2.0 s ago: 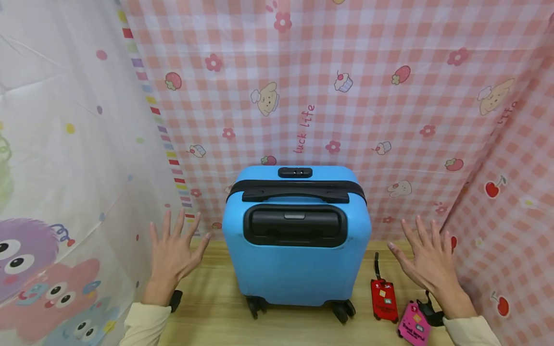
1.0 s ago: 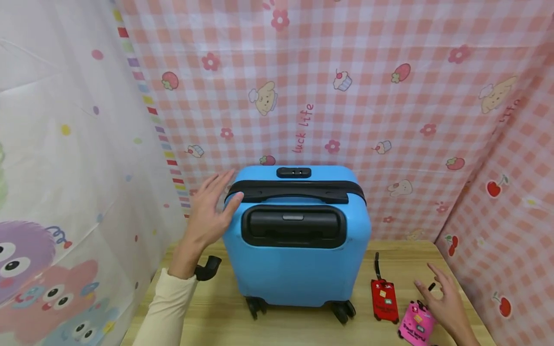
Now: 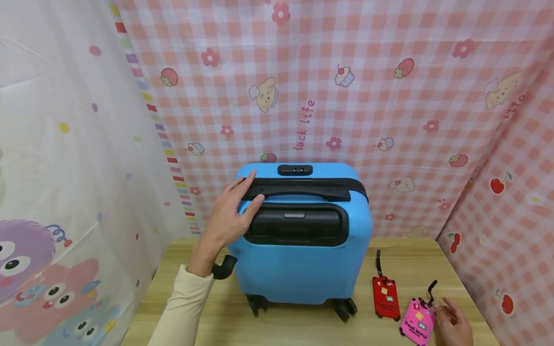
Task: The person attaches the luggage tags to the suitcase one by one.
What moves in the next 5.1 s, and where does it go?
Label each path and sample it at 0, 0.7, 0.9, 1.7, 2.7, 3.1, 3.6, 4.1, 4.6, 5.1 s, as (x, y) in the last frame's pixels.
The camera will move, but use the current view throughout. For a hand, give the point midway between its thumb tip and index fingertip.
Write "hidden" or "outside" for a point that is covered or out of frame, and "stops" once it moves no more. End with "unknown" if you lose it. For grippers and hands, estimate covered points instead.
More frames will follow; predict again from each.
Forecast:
pink luggage tag: (418, 322) (415, 321) (415, 321) (413, 319) (417, 291) (411, 273) (394, 254) (366, 250) (330, 260) (309, 260)
right hand: (430, 293) (417, 296) (414, 297) (410, 296) (420, 264) (412, 245) (398, 223) (365, 215) (326, 219) (304, 222)

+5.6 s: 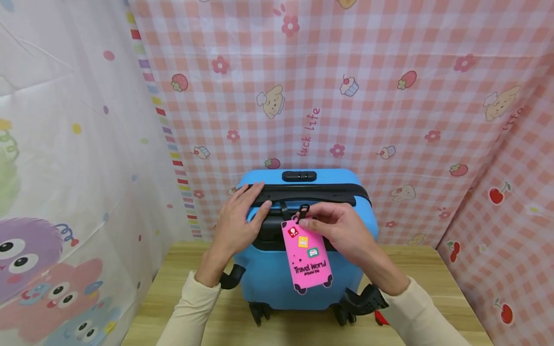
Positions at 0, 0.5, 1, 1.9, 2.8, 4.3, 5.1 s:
pink luggage tag: (306, 255) (301, 254) (298, 248) (299, 239) (290, 241) (286, 235) (273, 231)
left hand: (266, 192) (277, 195) (286, 196) (287, 194) (286, 188) (280, 176) (278, 181)
right hand: (297, 218) (295, 217) (292, 213) (295, 207) (289, 208) (281, 205) (282, 198)

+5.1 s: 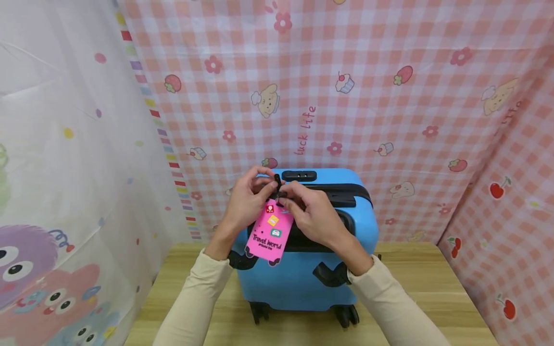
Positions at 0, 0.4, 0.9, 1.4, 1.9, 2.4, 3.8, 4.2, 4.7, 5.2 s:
pink luggage tag: (270, 232) (277, 234) (278, 234) (279, 234) (281, 233) (281, 235) (278, 237) (283, 236) stops
left hand: (274, 181) (276, 183) (279, 187) (279, 188) (277, 186) (280, 188) (281, 193) stops
right hand: (278, 198) (281, 191) (283, 190) (282, 190) (280, 191) (280, 193) (278, 194) (281, 194) (281, 192) (282, 187)

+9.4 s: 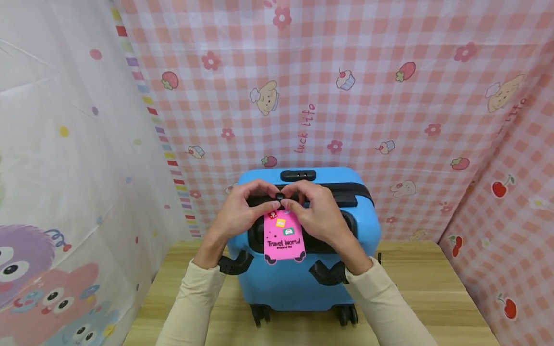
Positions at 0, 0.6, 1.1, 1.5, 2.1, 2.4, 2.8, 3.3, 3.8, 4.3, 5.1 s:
left hand: (278, 198) (278, 197) (278, 197) (278, 197) (278, 195) (278, 195) (269, 193) (264, 193) stops
right hand: (281, 197) (281, 196) (280, 196) (280, 196) (280, 195) (280, 194) (282, 193) (330, 191) (383, 215) (395, 245) (391, 268)

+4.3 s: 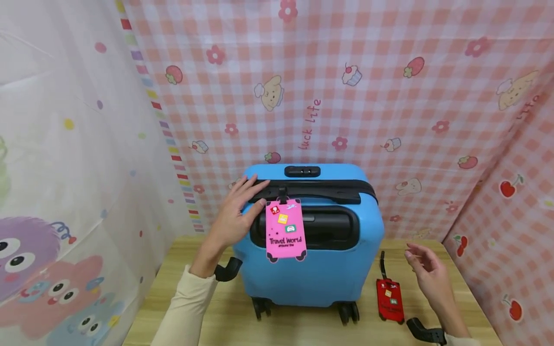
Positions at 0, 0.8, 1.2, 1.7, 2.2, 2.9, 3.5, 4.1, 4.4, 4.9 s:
red luggage tag: (390, 301) (390, 301) (390, 301) (388, 300) (384, 297) (390, 303) (392, 307) (393, 288) (398, 274) (400, 256)
right hand: (399, 244) (394, 267) (392, 273) (388, 278) (384, 277) (383, 284) (385, 284) (390, 267) (396, 250) (401, 228)

